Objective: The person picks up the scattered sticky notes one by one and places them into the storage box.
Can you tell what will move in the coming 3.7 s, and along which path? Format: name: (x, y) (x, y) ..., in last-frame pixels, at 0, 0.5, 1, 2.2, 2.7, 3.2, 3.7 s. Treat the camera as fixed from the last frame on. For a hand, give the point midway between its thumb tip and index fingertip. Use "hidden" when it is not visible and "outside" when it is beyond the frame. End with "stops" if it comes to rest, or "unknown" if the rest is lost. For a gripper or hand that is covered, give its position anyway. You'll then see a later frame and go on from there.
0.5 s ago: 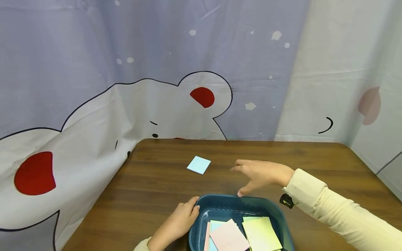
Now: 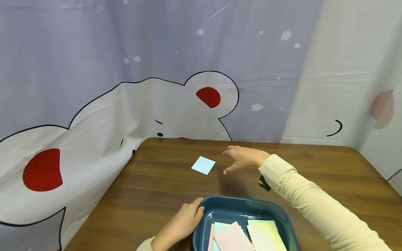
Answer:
light blue sticky note pad: (203, 165) (203, 165) (201, 165) (201, 166) (201, 166) (204, 164) (215, 160)
right hand: (223, 163) (212, 158) (205, 165) (202, 169) (203, 168) (207, 165) (217, 162)

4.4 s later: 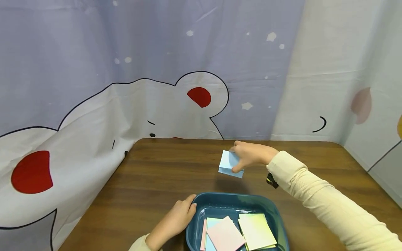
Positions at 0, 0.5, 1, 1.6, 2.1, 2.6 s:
light blue sticky note pad: hidden (247, 178) (256, 215) (256, 228) stops

